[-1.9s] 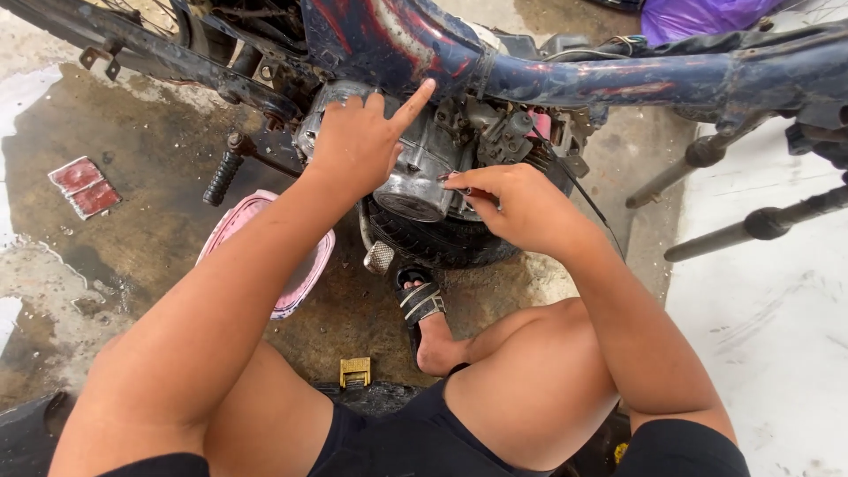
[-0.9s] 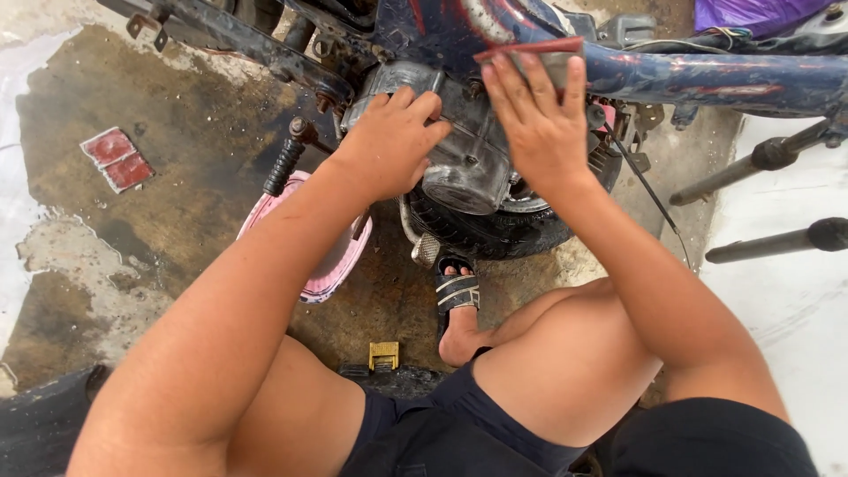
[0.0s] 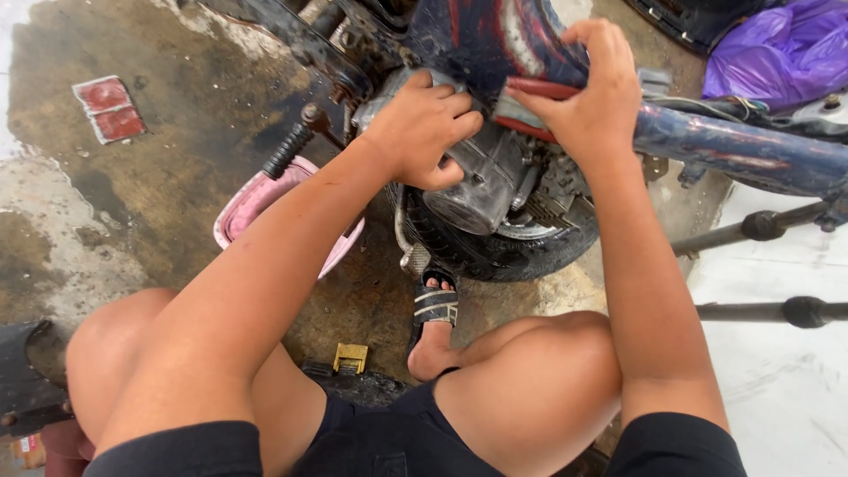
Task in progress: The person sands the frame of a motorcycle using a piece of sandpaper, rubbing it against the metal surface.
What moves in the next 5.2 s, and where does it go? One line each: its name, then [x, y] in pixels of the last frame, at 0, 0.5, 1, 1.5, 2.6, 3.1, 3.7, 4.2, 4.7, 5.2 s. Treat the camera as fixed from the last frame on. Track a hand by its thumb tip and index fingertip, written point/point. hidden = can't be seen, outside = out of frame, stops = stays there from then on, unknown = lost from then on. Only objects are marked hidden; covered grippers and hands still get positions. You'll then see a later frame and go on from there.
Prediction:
folded red and gray sandpaper: [533, 109] [534, 122] [535, 121] [540, 122] [537, 119] [524, 116] [551, 110] [550, 108] [548, 115] [531, 115]
left hand: [458, 162]/[460, 129] [487, 147]/[467, 130] [491, 127]/[463, 135] [490, 122]/[467, 132] stops
right hand: [506, 81]/[566, 46] [514, 100]/[560, 29] [511, 103]/[582, 8] [507, 114]/[576, 1] [503, 110]/[564, 8] [499, 104]/[560, 6] [517, 106]/[587, 11] [515, 105]/outside [515, 110]/[570, 8] [496, 108]/[559, 12]

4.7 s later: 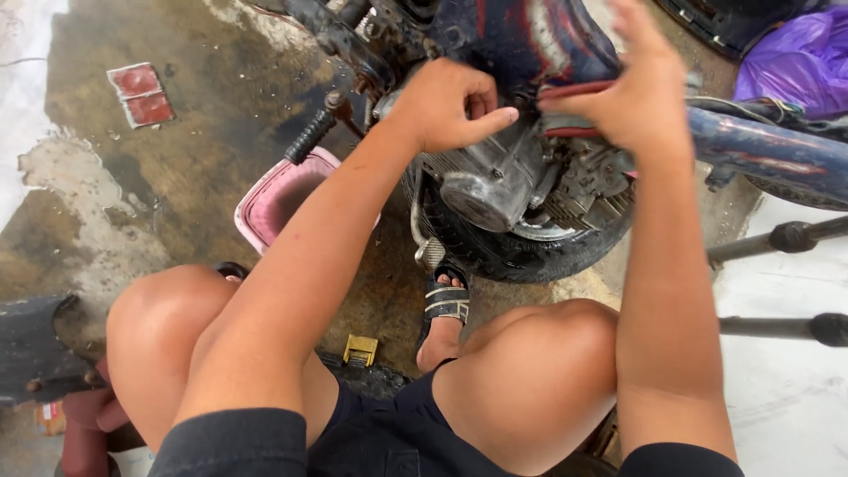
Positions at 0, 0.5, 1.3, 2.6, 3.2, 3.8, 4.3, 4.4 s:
folded red and gray sandpaper: [571, 111] [554, 111] [534, 99] [537, 87] [607, 143] [575, 113] [559, 98] [566, 101]
right hand: [538, 106]/[600, 3] [519, 103]/[589, 7] [517, 62]/[588, 6] [520, 63]/[585, 0] [604, 105]/[617, 124] [560, 93]/[579, 105] [538, 90]/[598, 86] [543, 97]/[605, 83]

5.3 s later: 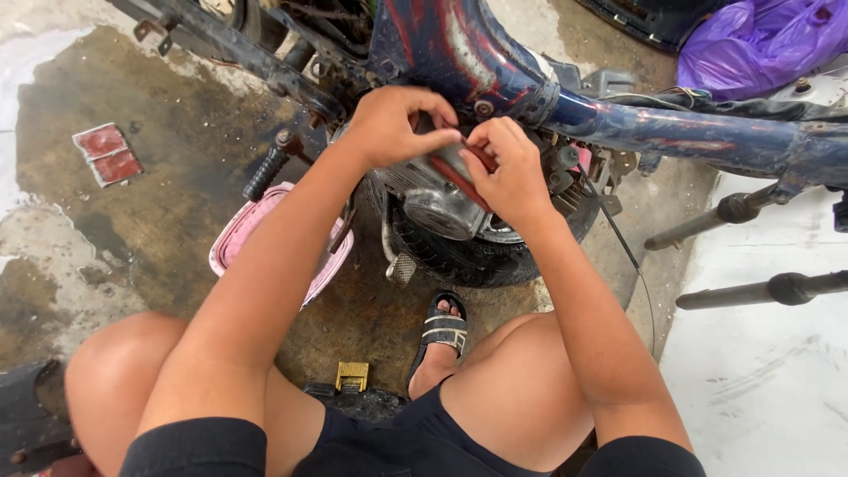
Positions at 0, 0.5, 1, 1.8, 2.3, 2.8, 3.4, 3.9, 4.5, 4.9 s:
folded red and gray sandpaper: [457, 167] [471, 138] [478, 132] [480, 130] [481, 133] [468, 125] [476, 128] [465, 126] [465, 128] [486, 132]
left hand: [460, 130]/[456, 125] [452, 111]/[452, 118] [454, 123]/[440, 110] [445, 90]/[435, 105] [444, 91]/[433, 106] [448, 92]/[437, 105] [446, 93]/[434, 106] [451, 96]/[436, 112] stops
right hand: [469, 148]/[474, 141] [468, 116]/[496, 120] [461, 102]/[551, 35] [463, 100]/[572, 13] [464, 102]/[575, 11] [459, 94]/[559, 17] [465, 95]/[550, 18] [452, 99]/[530, 28] [457, 99]/[527, 32] [475, 95]/[554, 32]

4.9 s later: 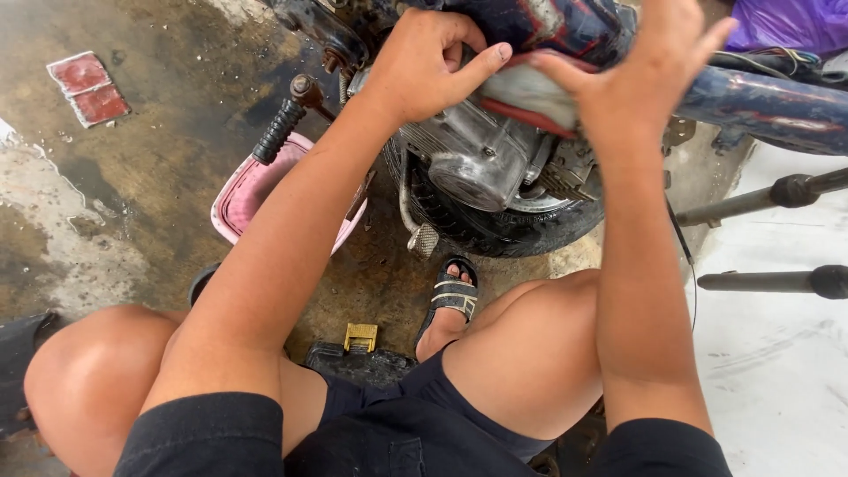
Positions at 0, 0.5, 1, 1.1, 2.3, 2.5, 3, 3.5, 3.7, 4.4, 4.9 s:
folded red and gray sandpaper: [534, 94] [544, 92] [536, 95] [528, 96] [540, 95] [526, 98] [515, 100] [517, 104] [525, 97] [523, 107] [477, 235]
left hand: [502, 52]/[479, 68] [507, 49]/[479, 71] [504, 51]/[480, 67] [504, 50]/[477, 69] [504, 50]/[476, 68] [509, 48]/[477, 69] [505, 51]/[480, 69] [508, 52]/[478, 72] [509, 50]/[459, 73] [506, 53]/[474, 72] [486, 85]/[487, 63]
right hand: [525, 48]/outside [537, 54]/outside [537, 51]/outside [533, 50]/outside [529, 52]/outside [526, 50]/outside [509, 64]/outside [518, 58]/outside [517, 50]/outside [522, 62]/outside [497, 214]/[454, 212]

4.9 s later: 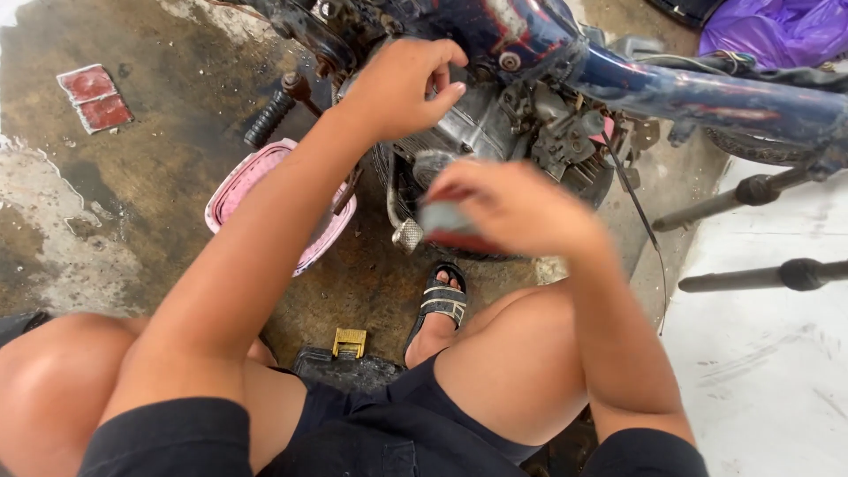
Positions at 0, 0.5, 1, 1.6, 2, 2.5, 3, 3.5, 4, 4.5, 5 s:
folded red and gray sandpaper: [453, 223] [363, 243] [301, 258] [673, 218] [692, 179] [692, 165] [691, 159] [687, 158] [704, 172] [694, 156] [682, 163]
left hand: [460, 89]/[462, 71] [352, 93]/[365, 74] [369, 94]/[386, 82] [513, 171]/[520, 164] [567, 185]/[571, 177] [564, 157]/[571, 149] [567, 156]/[576, 149] [554, 150]/[562, 141] [549, 144]/[558, 137] [538, 149]/[547, 141] [542, 150]/[552, 143]
right hand: [471, 202]/[431, 202] [296, 220]/[289, 213] [314, 251]/[314, 256] [684, 190]/[682, 190] [680, 172]/[715, 156] [687, 154]/[688, 152] [687, 145]/[680, 145] [686, 143]/[684, 139] [706, 159]/[708, 154] [688, 143]/[683, 135] [682, 153]/[681, 154]

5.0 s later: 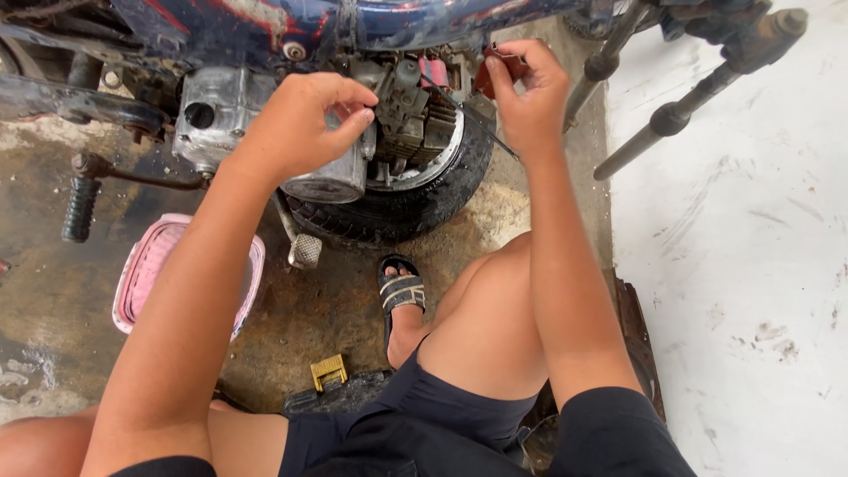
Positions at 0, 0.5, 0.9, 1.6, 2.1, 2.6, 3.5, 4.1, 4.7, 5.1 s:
folded red and gray sandpaper: [498, 72] [510, 88] [489, 97] [492, 86] [500, 80] [495, 68] [496, 64] [505, 78] [505, 90] [493, 130]
left hand: [364, 117]/[375, 106] [361, 124]/[372, 111] [353, 126]/[364, 114] [352, 132]/[362, 121] [353, 129]/[363, 119] [363, 122]/[373, 112] [360, 116]/[350, 115] [360, 115]/[350, 114] [357, 113]/[356, 108] [358, 121]/[359, 108]
right hand: [494, 63]/[491, 64] [501, 68]/[502, 60] [490, 88]/[483, 92] [478, 75]/[478, 74] [491, 65]/[486, 58] [492, 59]/[484, 52] [494, 56]/[491, 49] [500, 66]/[502, 62] [499, 79]/[498, 75] [486, 50]/[453, 71]

